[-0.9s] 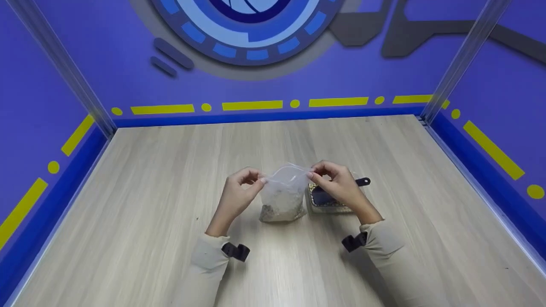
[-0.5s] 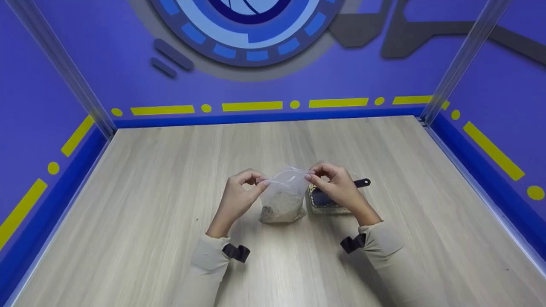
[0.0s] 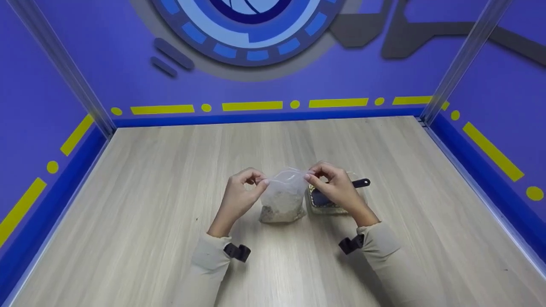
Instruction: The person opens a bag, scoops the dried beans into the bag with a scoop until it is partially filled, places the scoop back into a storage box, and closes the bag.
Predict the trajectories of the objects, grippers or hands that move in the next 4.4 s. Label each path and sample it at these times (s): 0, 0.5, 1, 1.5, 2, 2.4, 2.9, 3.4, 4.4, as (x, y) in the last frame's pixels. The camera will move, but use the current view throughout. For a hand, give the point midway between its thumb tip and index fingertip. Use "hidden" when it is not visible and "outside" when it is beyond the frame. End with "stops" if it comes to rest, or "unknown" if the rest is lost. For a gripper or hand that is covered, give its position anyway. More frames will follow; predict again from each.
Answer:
left hand: (271, 185) (277, 186) (276, 187) (282, 186) (281, 187) (280, 186) (279, 186) (278, 187) (273, 185)
right hand: (310, 181) (306, 182) (307, 184) (302, 185) (300, 187) (295, 186) (286, 186) (290, 185) (303, 182)

